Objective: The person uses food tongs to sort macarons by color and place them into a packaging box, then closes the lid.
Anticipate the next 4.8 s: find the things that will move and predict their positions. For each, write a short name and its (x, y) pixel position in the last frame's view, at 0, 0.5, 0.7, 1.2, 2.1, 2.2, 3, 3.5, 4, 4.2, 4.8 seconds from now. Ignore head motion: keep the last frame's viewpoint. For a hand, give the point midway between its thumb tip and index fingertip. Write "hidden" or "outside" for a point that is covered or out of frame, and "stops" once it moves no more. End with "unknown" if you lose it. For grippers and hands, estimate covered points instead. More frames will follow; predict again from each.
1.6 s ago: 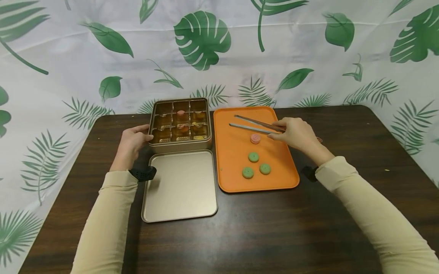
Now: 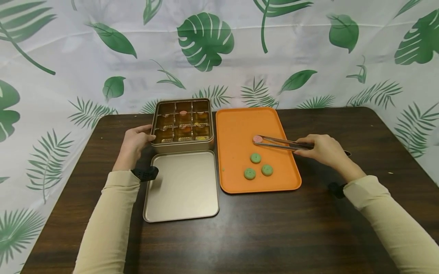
metal food tongs: (300, 146) (299, 141) (296, 137) (271, 124) (231, 134) (229, 135) (228, 136) (244, 134) (273, 145) (280, 149) (295, 154)
pink macaron: (257, 139) (257, 133) (252, 127) (227, 116) (189, 131) (188, 132) (184, 139) stops
right hand: (298, 147) (296, 142) (292, 138) (269, 125) (229, 135) (228, 136) (226, 138) (243, 135) (270, 146) (278, 150) (293, 157)

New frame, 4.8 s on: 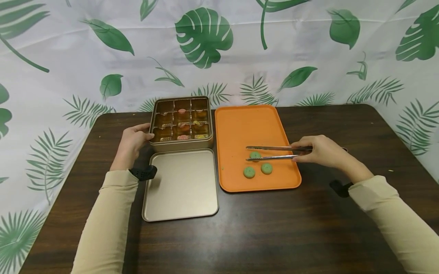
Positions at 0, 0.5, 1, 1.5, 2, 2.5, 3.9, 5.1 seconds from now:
metal food tongs: (295, 152) (299, 153) (304, 151) (304, 146) (293, 130) (263, 110) (201, 113) (239, 112)
green macaron: (255, 156) (255, 156) (259, 152) (258, 144) (248, 123) (217, 106) (168, 107) (166, 113)
right hand: (293, 155) (298, 156) (302, 154) (301, 147) (290, 131) (259, 111) (199, 114) (238, 113)

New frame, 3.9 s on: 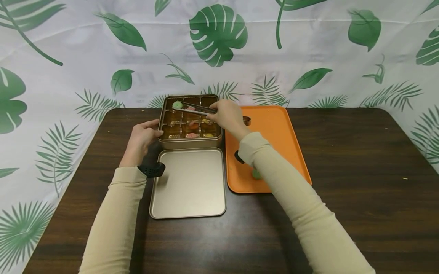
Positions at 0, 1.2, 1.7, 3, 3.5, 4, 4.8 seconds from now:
metal food tongs: (211, 112) (251, 112) (286, 136) (326, 169) (328, 167) (325, 148) (263, 114)
green macaron: (276, 170) (276, 170) (276, 170) (276, 170) (277, 167) (275, 138) (214, 103)
right hand: (209, 113) (250, 114) (284, 138) (323, 172) (324, 169) (321, 150) (259, 115)

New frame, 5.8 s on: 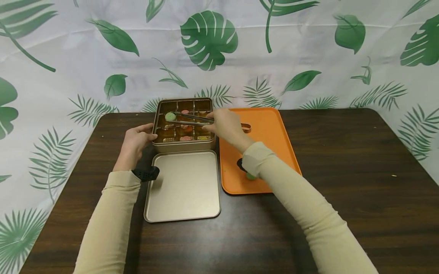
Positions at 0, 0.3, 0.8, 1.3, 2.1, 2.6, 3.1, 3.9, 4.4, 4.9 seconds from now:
metal food tongs: (208, 122) (207, 123) (208, 122) (232, 119) (276, 149) (287, 168) (297, 172) (299, 176) (299, 172) (299, 158)
green macaron: (170, 116) (170, 118) (169, 127) stops
green macaron: (250, 177) (250, 177) (250, 177) (250, 177) (250, 177) (250, 177) (250, 177) (250, 176) (250, 169) (250, 149)
right hand: (207, 122) (205, 124) (206, 122) (228, 120) (274, 150) (284, 170) (293, 175) (294, 179) (295, 173) (295, 160)

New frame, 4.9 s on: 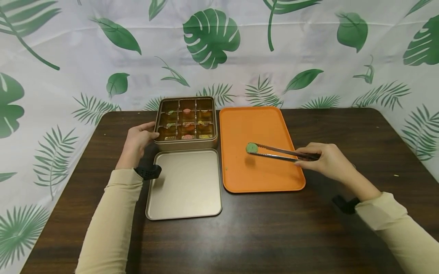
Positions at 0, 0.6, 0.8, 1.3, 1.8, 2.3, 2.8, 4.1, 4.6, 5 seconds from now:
metal food tongs: (300, 157) (285, 138) (274, 133) (245, 129) (224, 130) (214, 132) (211, 133) (260, 124) (298, 127) (316, 133)
green macaron: (252, 148) (235, 125) (225, 120) (199, 119) (181, 125) (172, 129) (170, 130) (169, 139) stops
right hand: (297, 159) (279, 139) (270, 134) (241, 130) (221, 133) (212, 134) (208, 134) (258, 124) (295, 127) (314, 131)

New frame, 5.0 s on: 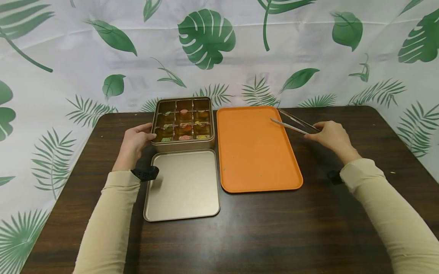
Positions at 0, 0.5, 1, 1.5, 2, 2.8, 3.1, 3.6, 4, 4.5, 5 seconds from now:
metal food tongs: (313, 132) (323, 136) (325, 140) (326, 141) (325, 141) (332, 144) stops
square metal tin lid: (182, 185) (182, 185) (182, 185) (182, 185) (182, 185) (182, 185) (182, 185) (182, 185) (180, 185) (179, 187) (169, 166)
right hand: (310, 130) (322, 133) (327, 137) (329, 139) (330, 137) (270, 131) (238, 161) (215, 189) (220, 197) (220, 193) (219, 169)

